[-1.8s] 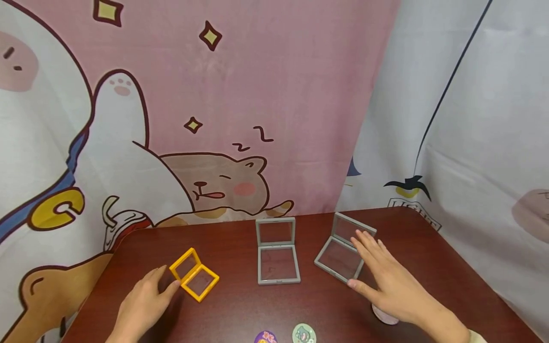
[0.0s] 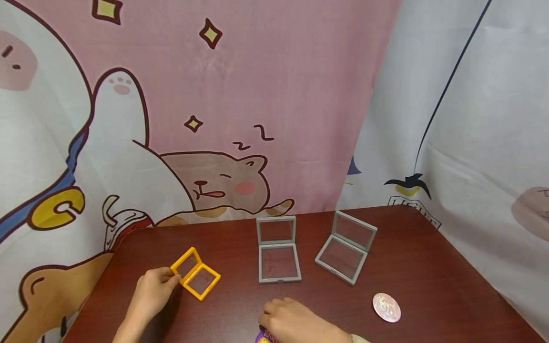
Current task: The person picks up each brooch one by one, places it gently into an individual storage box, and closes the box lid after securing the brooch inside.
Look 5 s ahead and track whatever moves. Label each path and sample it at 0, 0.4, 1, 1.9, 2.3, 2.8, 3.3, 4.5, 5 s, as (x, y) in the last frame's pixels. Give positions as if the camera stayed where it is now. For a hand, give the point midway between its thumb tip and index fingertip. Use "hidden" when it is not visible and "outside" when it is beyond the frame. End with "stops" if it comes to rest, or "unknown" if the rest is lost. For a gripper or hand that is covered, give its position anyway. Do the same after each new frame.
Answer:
small orange storage box: (196, 274) (198, 277) (200, 281) (202, 294) (202, 299) (202, 304) stops
purple round brooch: (266, 338) (263, 339) (260, 337) (234, 309) (221, 303) (209, 308) (204, 315) stops
left hand: (185, 279) (186, 282) (188, 285) (190, 293) (191, 297) (194, 301) (193, 302) (193, 302) (193, 293)
right hand: (268, 339) (272, 341) (271, 337) (236, 311) (224, 305) (212, 310) (211, 319) (219, 303) (216, 275)

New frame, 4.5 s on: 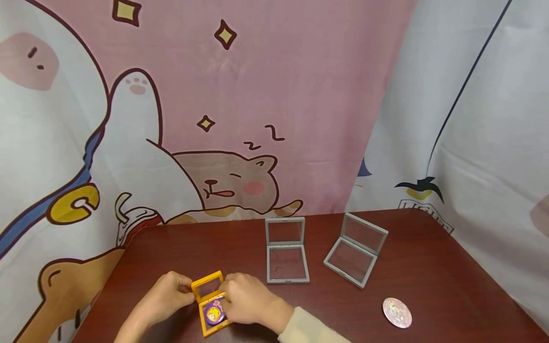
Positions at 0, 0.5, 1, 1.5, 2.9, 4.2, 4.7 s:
left hand: (202, 299) (202, 291) (202, 290) (204, 295) (209, 329) (208, 331) unknown
right hand: (228, 302) (225, 273) (224, 276) (225, 281) (228, 318) (233, 321) (252, 290)

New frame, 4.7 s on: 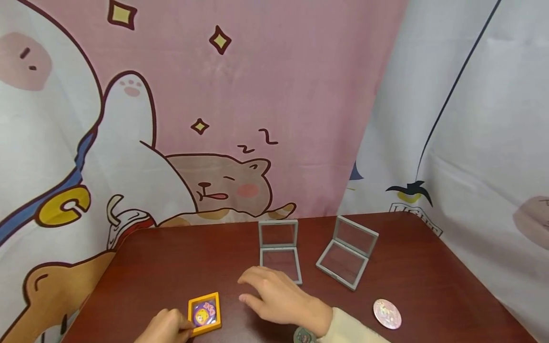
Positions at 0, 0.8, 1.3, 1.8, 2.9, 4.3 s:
green round brooch: (305, 336) (305, 336) (305, 336) (305, 336) (305, 339) (306, 307)
right hand: (244, 293) (296, 300) (302, 322) (306, 335) outside (307, 311)

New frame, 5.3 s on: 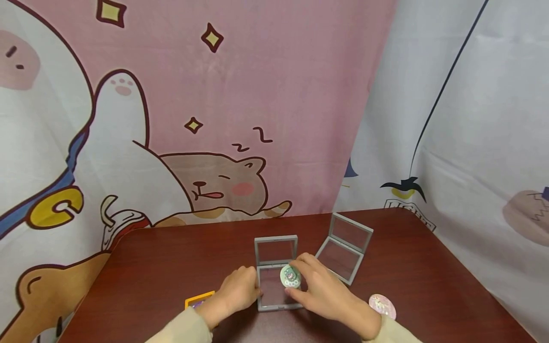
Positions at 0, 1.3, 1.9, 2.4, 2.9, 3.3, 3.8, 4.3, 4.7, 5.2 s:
gray storage box: (278, 275) (279, 280) (279, 281) (279, 281) (279, 282) (279, 286) (280, 288) (277, 291) stops
green round brooch: (291, 276) (279, 288) (276, 291) stops
left hand: (262, 296) (264, 302) (264, 303) (265, 304) (264, 304) (264, 303) (263, 303) (259, 304) (257, 302) (253, 303)
right hand: (293, 279) (283, 293) (288, 275) (299, 240) (300, 246) (303, 254) (304, 264) (303, 276) (301, 288) (299, 298)

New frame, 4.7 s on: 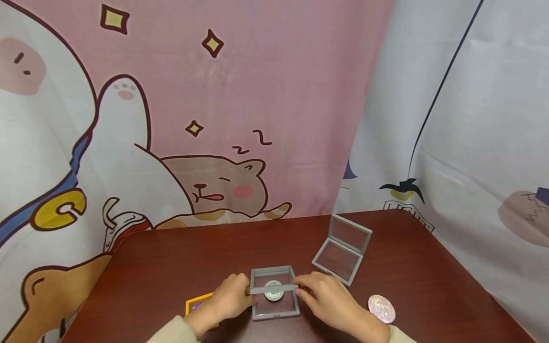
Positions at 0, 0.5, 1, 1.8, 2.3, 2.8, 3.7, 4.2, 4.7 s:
left hand: (257, 303) (253, 304) (250, 306) (256, 316) stops
right hand: (301, 289) (299, 299) (296, 306) (300, 307) (304, 313) (307, 313) (322, 286) (360, 284) (377, 303)

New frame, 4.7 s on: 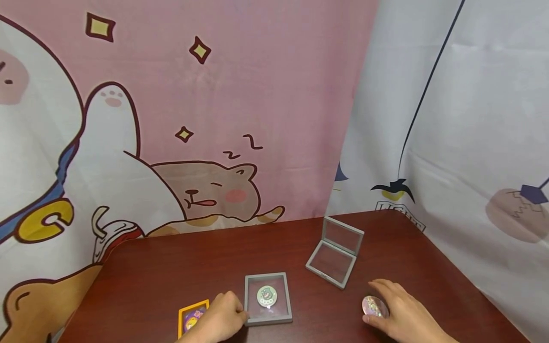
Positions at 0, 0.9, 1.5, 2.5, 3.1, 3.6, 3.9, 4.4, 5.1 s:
gray storage box: (335, 254) (335, 254) (335, 254) (336, 254) (336, 254) (336, 258) (337, 261) (338, 266) (341, 272)
pink round brooch: (374, 309) (373, 309) (374, 309) (381, 298) (383, 290) (384, 283) (383, 278) (380, 271) (366, 265)
left hand: (251, 324) (273, 271) (299, 253) (315, 261) (314, 262) (316, 272) (319, 277) (323, 287) (330, 298)
right hand: (371, 303) (376, 313) (379, 313) (384, 302) (386, 291) (386, 285) (385, 279) (382, 270) (369, 265)

